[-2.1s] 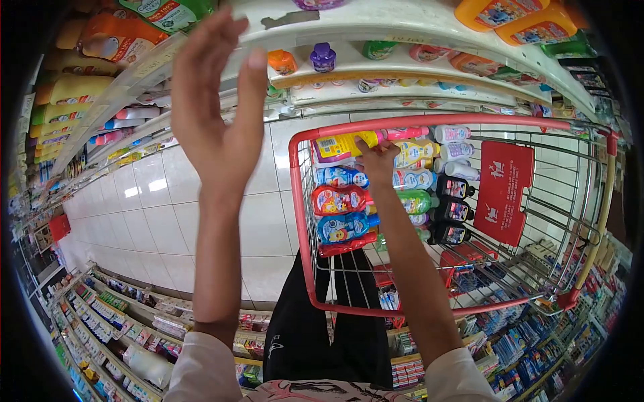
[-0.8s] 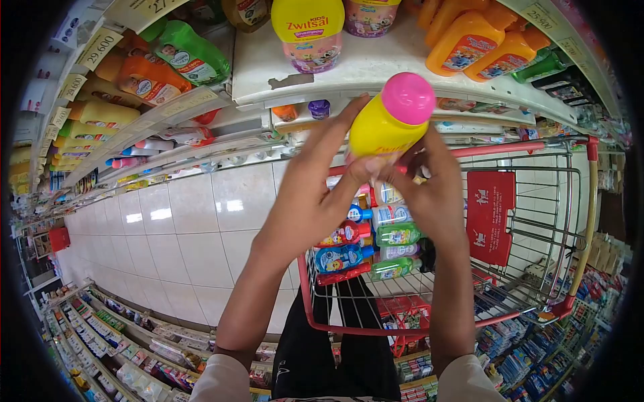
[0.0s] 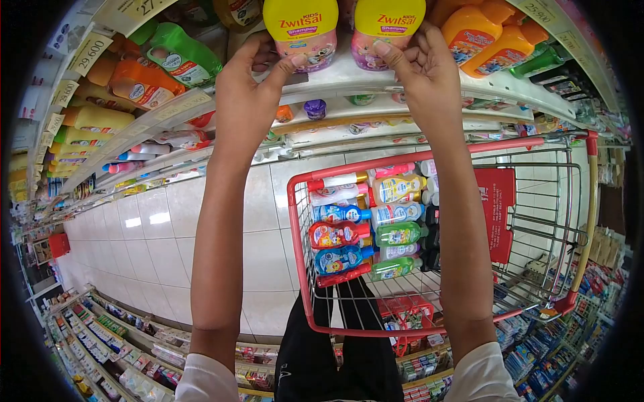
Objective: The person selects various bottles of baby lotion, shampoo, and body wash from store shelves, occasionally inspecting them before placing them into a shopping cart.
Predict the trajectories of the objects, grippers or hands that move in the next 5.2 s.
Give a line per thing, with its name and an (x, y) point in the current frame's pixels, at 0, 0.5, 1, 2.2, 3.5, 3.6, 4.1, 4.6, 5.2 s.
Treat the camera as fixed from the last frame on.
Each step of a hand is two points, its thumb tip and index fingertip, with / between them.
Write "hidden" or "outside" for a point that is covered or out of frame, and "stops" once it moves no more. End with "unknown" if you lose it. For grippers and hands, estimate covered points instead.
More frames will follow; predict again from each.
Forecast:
yellow Zwitsal shampoo bottle with pink cap: (387, 27) (378, 24) stops
red-orange baby bottle with cartoon label: (336, 235) (336, 235) (336, 235) (390, 205) (387, 311) (378, 310) (267, 387) (323, 386) (387, 369)
red-rimmed wire shopping cart: (436, 233) (436, 233) (436, 233) (436, 233) (436, 233) (459, 224) (447, 221) (464, 264) (522, 262)
left hand: (301, 58)/(284, 43) (298, 57)/(286, 42) (281, 166)/(272, 142) (382, 224)/(375, 200) (375, 306)/(377, 290) (359, 310)/(362, 292) (270, 390)/(267, 369) (327, 388)/(319, 369) (393, 368)/(381, 352)
right hand: (377, 49)/(393, 33) (371, 45)/(386, 26) (413, 175)/(415, 153) (402, 184)/(395, 183) (403, 331)/(405, 308) (418, 331)/(430, 320) (434, 312)/(443, 303) (434, 361)/(444, 349) (485, 336)/(497, 323)

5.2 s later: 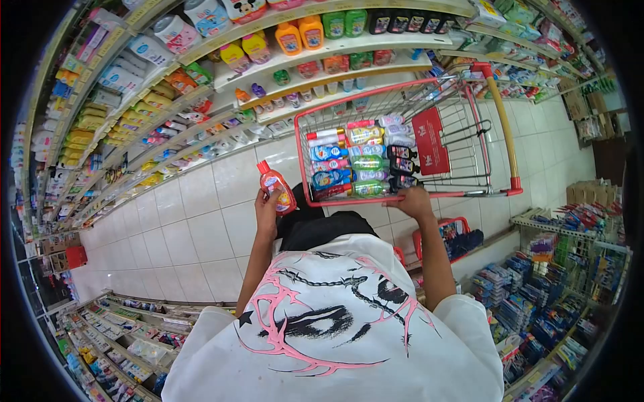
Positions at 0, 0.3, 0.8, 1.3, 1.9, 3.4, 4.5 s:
red-orange baby bottle with cartoon label: (277, 190) (291, 179) (357, 107) (432, 83) (445, 12) outside outside
red-rimmed wire shopping cart: (401, 144) (429, 135) (457, 126) (471, 118) (466, 114) stops
left hand: (279, 187)/(276, 183) (294, 176)/(291, 173) (370, 103)/(360, 100) (447, 80)/(440, 71) (439, 14)/outside (384, 33)/(379, 25) outside
right hand: (385, 206)/(402, 201) (417, 192)/(443, 175) (477, 168)/(477, 171) (493, 160)/(499, 167) (456, 13)/(456, 3) outside outside

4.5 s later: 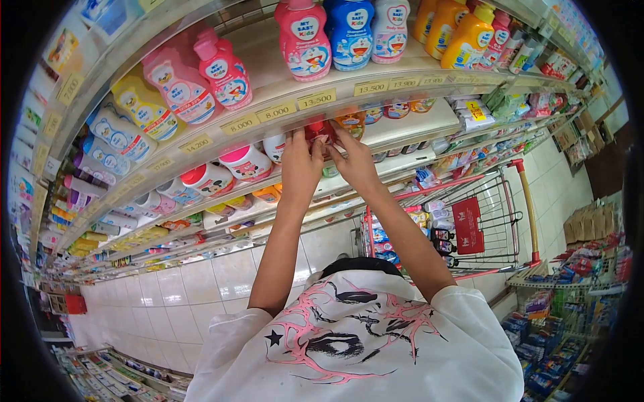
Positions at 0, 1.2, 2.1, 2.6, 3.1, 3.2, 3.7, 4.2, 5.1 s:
blue baby bottle with cartoon label: (377, 266) (377, 266) (377, 266) (377, 266) (366, 269) (363, 271) (402, 222) (385, 120) (376, 122)
left hand: (320, 139)/(305, 124) (318, 142)/(299, 116) (323, 154)/(309, 131) (322, 225)/(322, 211) (312, 279)/(307, 274) (321, 279)/(317, 276) (384, 242)/(380, 232) (367, 202)/(364, 187) (367, 168)/(361, 151)
right hand: (329, 148)/(332, 124) (355, 137)/(359, 115) (359, 142)/(362, 121) (426, 194)/(427, 194) (390, 254)/(392, 251) (380, 255)/(386, 247) (425, 218)/(425, 204) (403, 129)/(408, 110) (387, 133)/(391, 110)

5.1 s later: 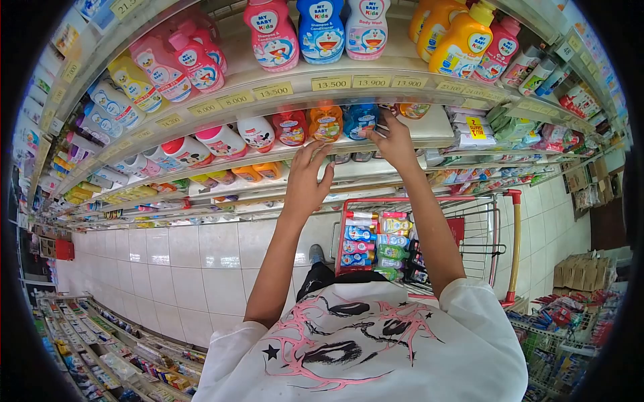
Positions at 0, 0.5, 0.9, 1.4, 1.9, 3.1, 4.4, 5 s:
red baby bottle with red cap: (356, 270) (356, 270) (356, 270) (356, 270) (356, 266) (389, 249) (415, 193) (403, 207)
left hand: (331, 166)/(329, 147) (333, 166)/(331, 148) (311, 247)/(309, 239) (275, 330)/(272, 328) (292, 323)/(289, 318) (358, 270)/(349, 249) (401, 217)/(400, 202) (394, 231)/(392, 215)
right hand: (363, 133)/(374, 110) (364, 132)/(376, 111) (409, 199)/(410, 203) (373, 258)/(375, 256) (366, 270)/(365, 262) (392, 255)/(390, 242) (410, 188)/(410, 176) (415, 198)/(404, 190)

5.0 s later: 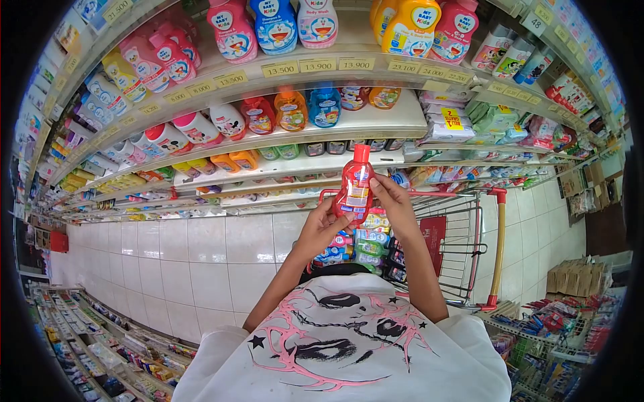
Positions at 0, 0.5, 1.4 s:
red baby bottle with red cap: (355, 188) (367, 188) (368, 120)
left hand: (350, 215)/(351, 200) (366, 223)/(357, 192) (352, 219)/(345, 196)
right hand: (373, 182)/(364, 176) (377, 185)/(371, 169) (373, 132)/(377, 118)

